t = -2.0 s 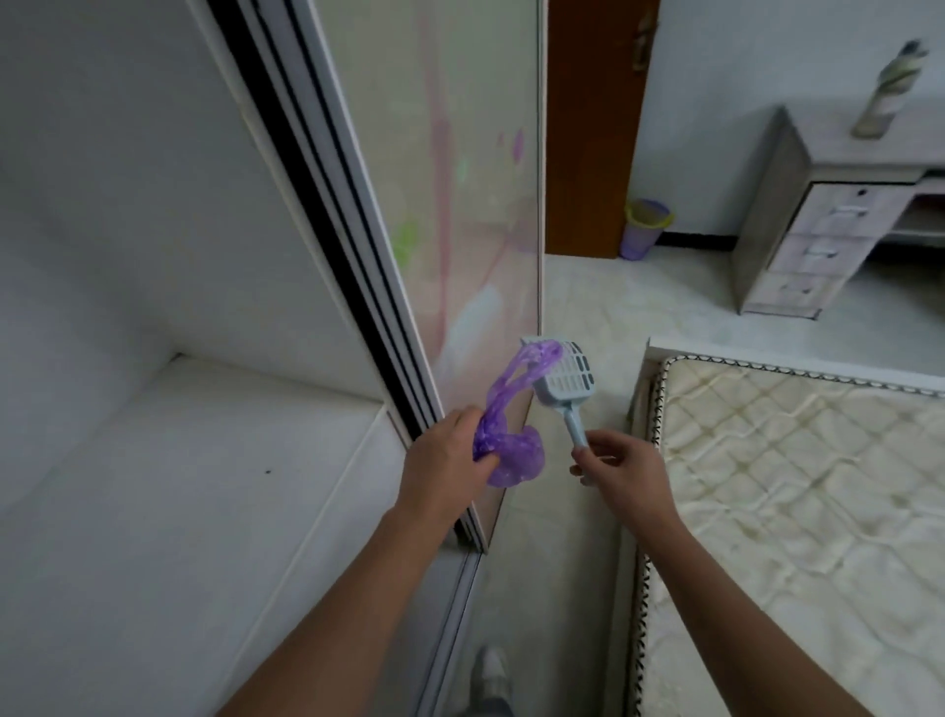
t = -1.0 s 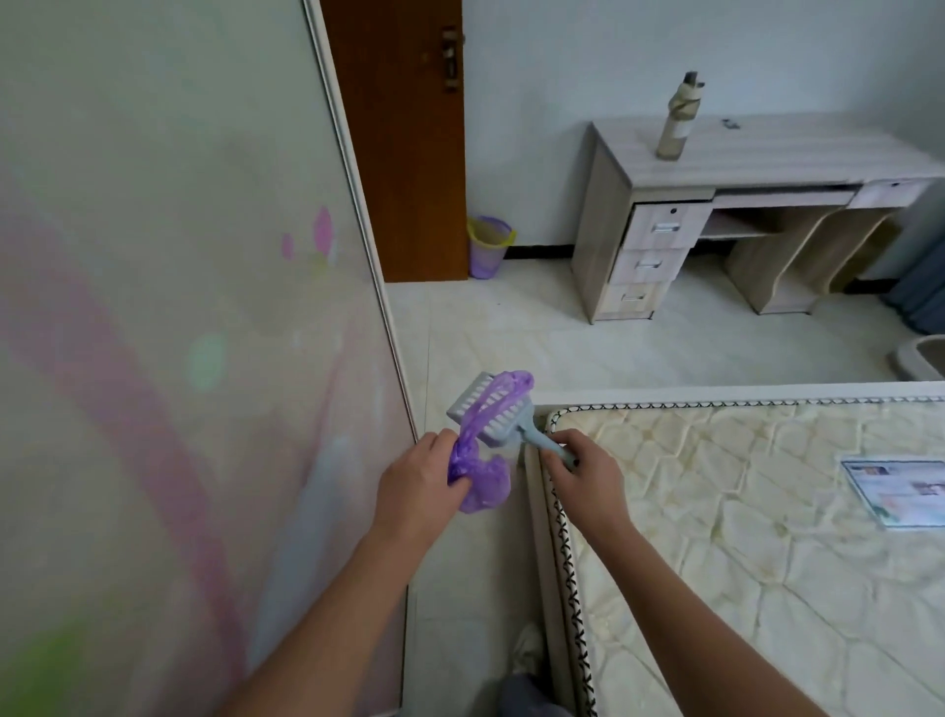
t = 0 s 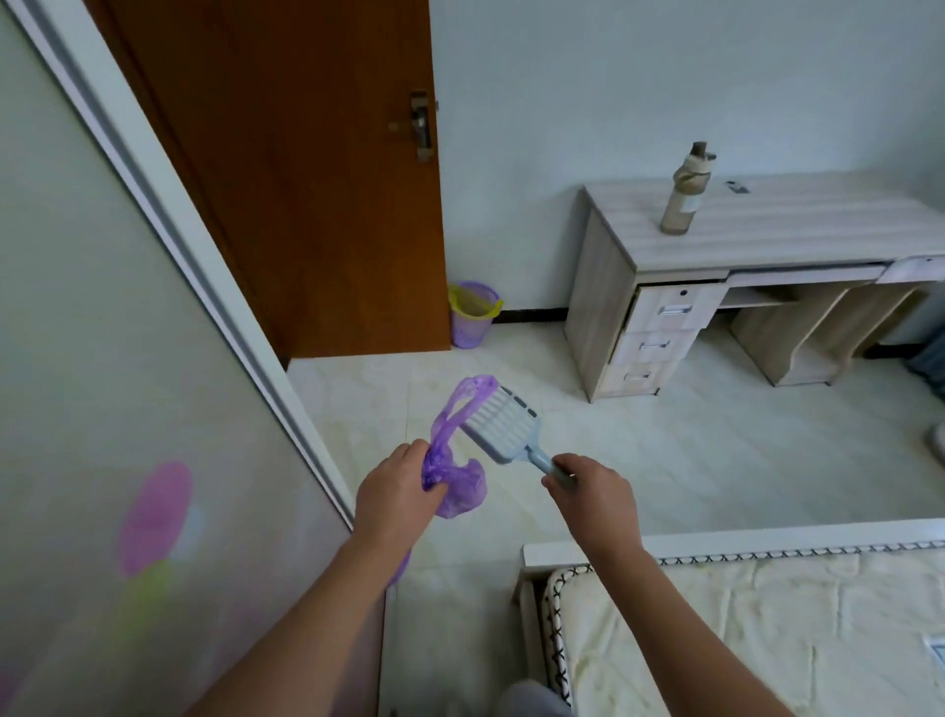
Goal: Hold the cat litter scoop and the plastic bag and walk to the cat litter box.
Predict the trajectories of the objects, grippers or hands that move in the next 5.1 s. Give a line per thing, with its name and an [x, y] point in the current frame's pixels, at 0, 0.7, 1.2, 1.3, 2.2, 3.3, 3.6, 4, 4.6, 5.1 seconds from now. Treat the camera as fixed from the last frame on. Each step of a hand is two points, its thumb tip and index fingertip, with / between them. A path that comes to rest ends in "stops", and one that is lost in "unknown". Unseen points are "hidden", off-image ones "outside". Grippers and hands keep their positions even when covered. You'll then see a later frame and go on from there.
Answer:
light blue slotted litter scoop: [511, 433] [545, 302] [588, 268] [588, 261] [602, 216] [815, 219] [901, 252] outside outside outside
purple plastic bag: [453, 469] [499, 315] [544, 270] [540, 261] [566, 216] [775, 201] [846, 221] [935, 228] outside outside
left hand: [445, 482]/[434, 465] [495, 327]/[486, 304] [531, 279]/[527, 265] [530, 270]/[526, 256] [560, 221]/[559, 209] [762, 205]/[766, 196] [834, 224]/[838, 216] [925, 229]/[927, 223] outside outside
right hand: [547, 477]/[552, 471] [566, 340]/[571, 331] [596, 301]/[602, 298] [594, 291]/[600, 289] [605, 238]/[609, 239] [801, 239]/[808, 242] [878, 271]/[885, 275] outside outside outside

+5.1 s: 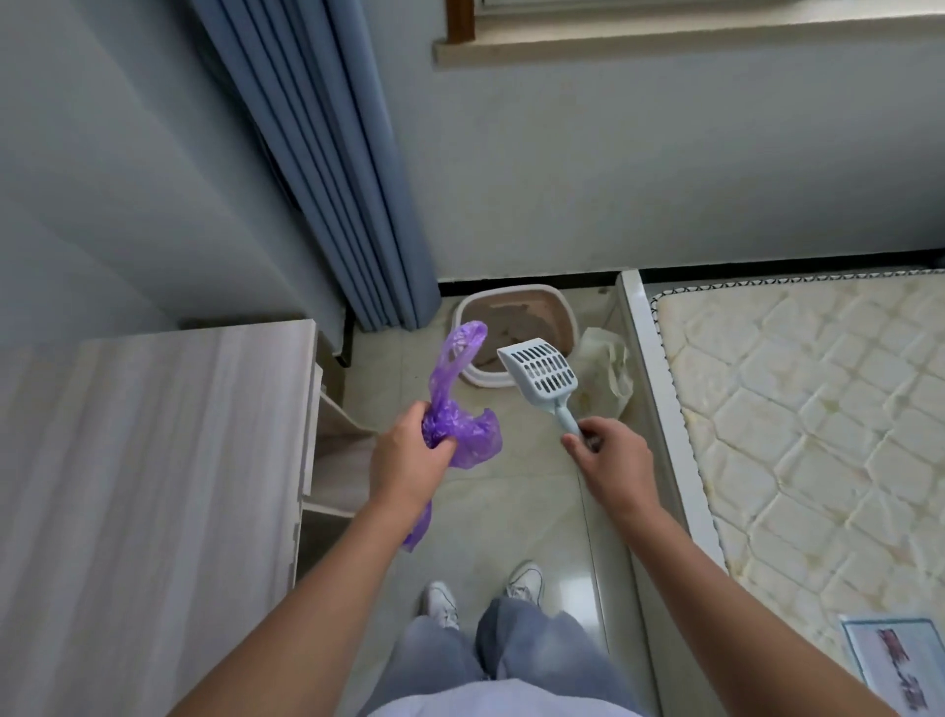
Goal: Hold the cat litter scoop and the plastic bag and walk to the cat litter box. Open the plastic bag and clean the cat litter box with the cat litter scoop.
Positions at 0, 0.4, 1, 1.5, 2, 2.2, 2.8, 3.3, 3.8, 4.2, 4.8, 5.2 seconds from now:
light blue slotted litter scoop: [545, 381] [525, 346] [496, 329] [520, 334] [520, 357] [525, 360] [515, 359] [506, 357] [491, 383] [478, 385] [483, 358] [486, 362]
purple plastic bag: [458, 424] [464, 383] [445, 368] [450, 366] [467, 376] [472, 376] [483, 370] [479, 368] [467, 388] [453, 393] [462, 377] [464, 376]
left hand: [454, 435]/[447, 421] [459, 395]/[450, 385] [442, 377]/[430, 368] [446, 370]/[434, 362] [462, 381]/[454, 376] [467, 381]/[461, 375] [480, 368]/[476, 363] [477, 362]/[472, 359] [468, 381]/[462, 378] [452, 387]/[447, 384] [458, 373]/[452, 370] [461, 374]/[455, 369]
right hand: [566, 435]/[573, 433] [555, 404]/[563, 397] [526, 395]/[534, 390] [536, 391]/[542, 391] [528, 399]/[531, 399] [533, 397]/[536, 397] [529, 375]/[531, 374] [521, 374]/[523, 375] [507, 403]/[510, 405] [493, 406]/[496, 406] [497, 366]/[500, 368] [497, 365]/[505, 368]

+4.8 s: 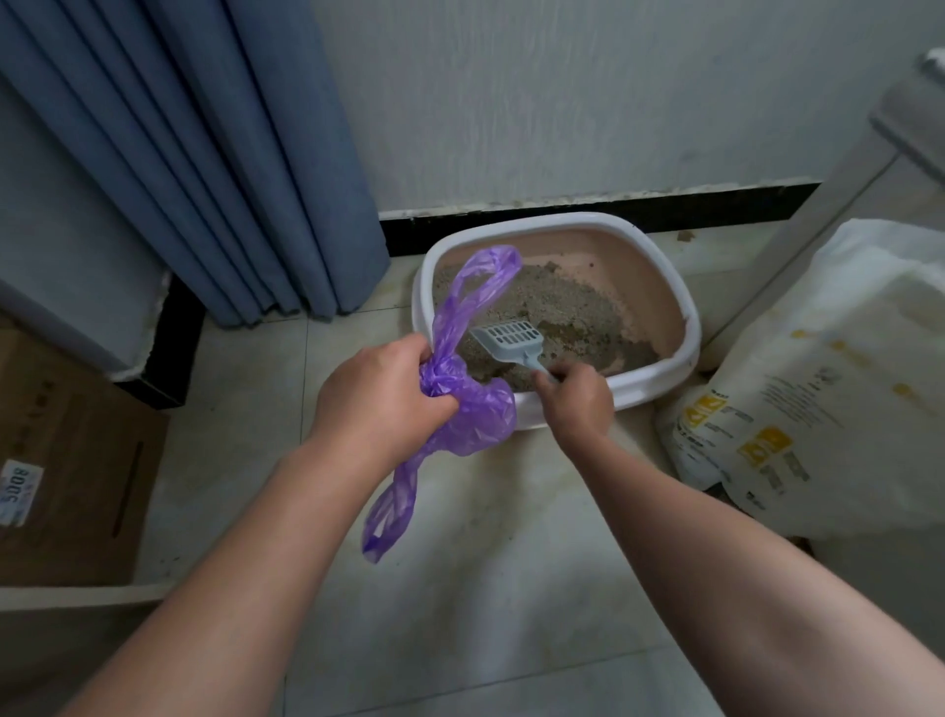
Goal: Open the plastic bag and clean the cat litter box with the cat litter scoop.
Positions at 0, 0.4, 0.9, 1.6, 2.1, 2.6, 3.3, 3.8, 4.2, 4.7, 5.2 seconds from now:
purple plastic bag: [464, 402] [468, 401] [497, 387] [568, 382] [568, 376] [569, 395] [570, 384] [573, 387] [567, 397] [559, 454] [559, 446]
left hand: [448, 392]/[428, 381] [458, 393]/[437, 380] [488, 372]/[469, 365] [557, 375]/[555, 340] [514, 345]/[504, 355] [561, 377]/[558, 358] [544, 367]/[544, 356] [500, 344]/[507, 349] [485, 336]/[470, 370] [468, 327]/[452, 372] [432, 367]/[436, 343]
right hand: [538, 371]/[544, 378] [533, 372]/[549, 378] [561, 363]/[576, 358] [584, 375]/[590, 346] [627, 344]/[626, 348] [578, 367]/[594, 357] [585, 355]/[593, 338] [618, 322]/[634, 332] [634, 307]/[635, 337] [564, 416]/[591, 403] [584, 426]/[610, 424]

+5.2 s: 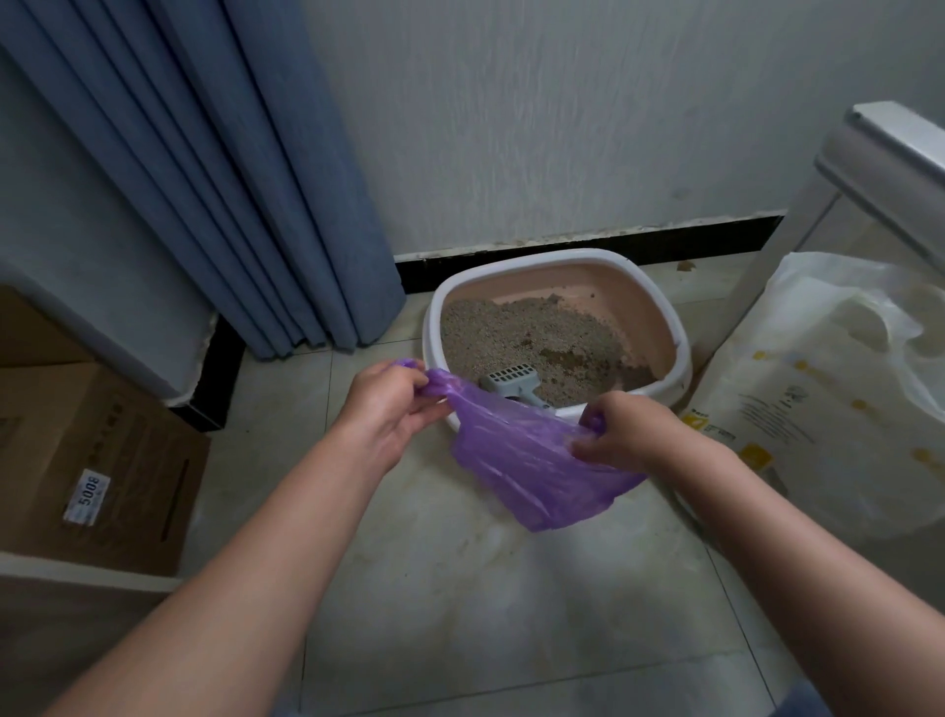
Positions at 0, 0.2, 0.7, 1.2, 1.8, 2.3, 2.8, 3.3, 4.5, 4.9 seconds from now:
purple plastic bag: [534, 457] [529, 463] [507, 464] [450, 449] [403, 407] [396, 428] [396, 459] [402, 448] [411, 463] [428, 449]
left hand: [423, 388]/[426, 368] [433, 388]/[434, 378] [420, 394]/[419, 410] [366, 393]/[366, 390] [339, 365]/[349, 344] [347, 352]/[350, 363] [383, 413]/[387, 409] [377, 450]/[387, 408] [385, 454]/[394, 416] [413, 398]/[413, 377]
right hand: [560, 440]/[585, 438] [562, 425]/[583, 443] [529, 428]/[569, 427] [485, 408]/[483, 420] [422, 361]/[424, 383] [430, 380]/[426, 406] [422, 389]/[426, 408] [383, 394]/[388, 377] [427, 462]/[426, 440] [462, 376]/[463, 367]

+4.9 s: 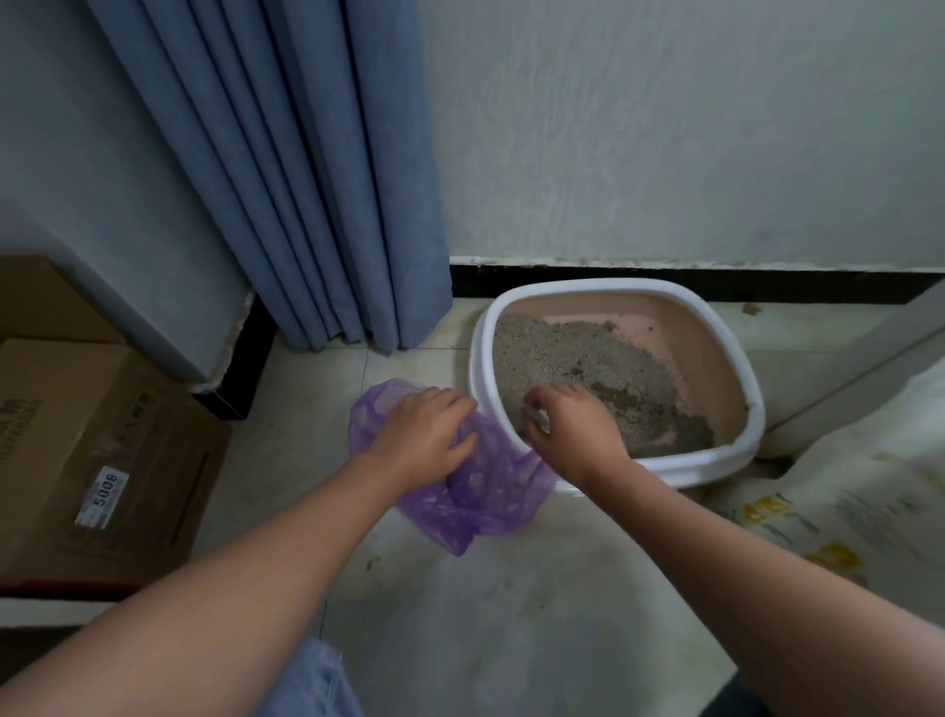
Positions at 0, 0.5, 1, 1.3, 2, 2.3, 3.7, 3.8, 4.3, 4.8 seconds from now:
light blue slotted litter scoop: [537, 417] [569, 419] [581, 399] [577, 394] [667, 410] [666, 404] [577, 387] [576, 391] [578, 399] [562, 392]
purple plastic bag: [470, 480] [425, 465] stops
left hand: [472, 434]/[472, 408] [543, 449]/[503, 389] [558, 462]/[500, 381] [557, 462]/[500, 382] [559, 462]/[502, 379] [560, 462]/[503, 378] [559, 460]/[500, 376] [560, 458]/[500, 376] [557, 462]/[499, 379] [537, 418]/[503, 387]
right hand: [529, 417]/[529, 404] [582, 442]/[597, 428] [612, 426]/[606, 441] [619, 404]/[615, 419] [710, 409]/[723, 419] [705, 399]/[723, 407] [618, 396]/[619, 411] [619, 400]/[623, 420] [623, 405]/[632, 428] [610, 396]/[615, 422]

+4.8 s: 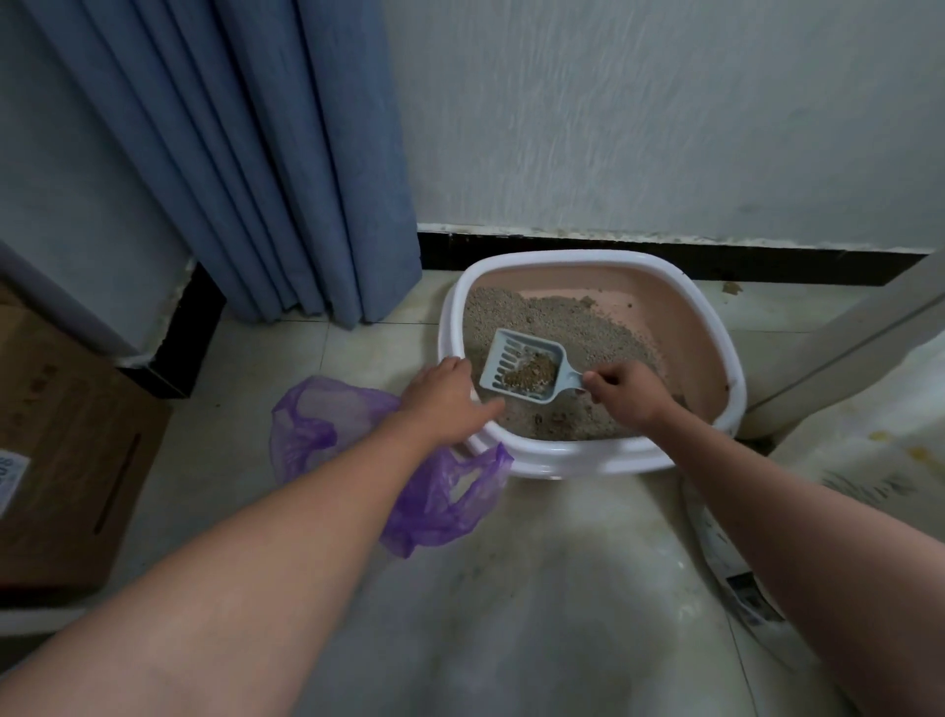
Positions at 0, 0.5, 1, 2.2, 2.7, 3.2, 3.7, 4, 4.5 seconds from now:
light blue slotted litter scoop: [533, 370] [424, 413] [412, 432] [529, 366] [616, 417] [565, 415] [516, 403] [523, 375] [536, 365]
purple plastic bag: [396, 470] [385, 477] [398, 471] [435, 468] stops
left hand: [505, 398]/[470, 364] [336, 412]/[281, 385] [305, 408]/[307, 409] [450, 373]/[424, 353] [509, 415]/[460, 356] [519, 432]/[459, 346] stops
right hand: [584, 373]/[590, 402] [490, 401]/[500, 427] [465, 419]/[465, 429] [568, 381]/[565, 407] [669, 414]/[667, 423] [589, 413]/[599, 424] [548, 400]/[548, 415] [562, 386]/[560, 401] [577, 384]/[576, 405]

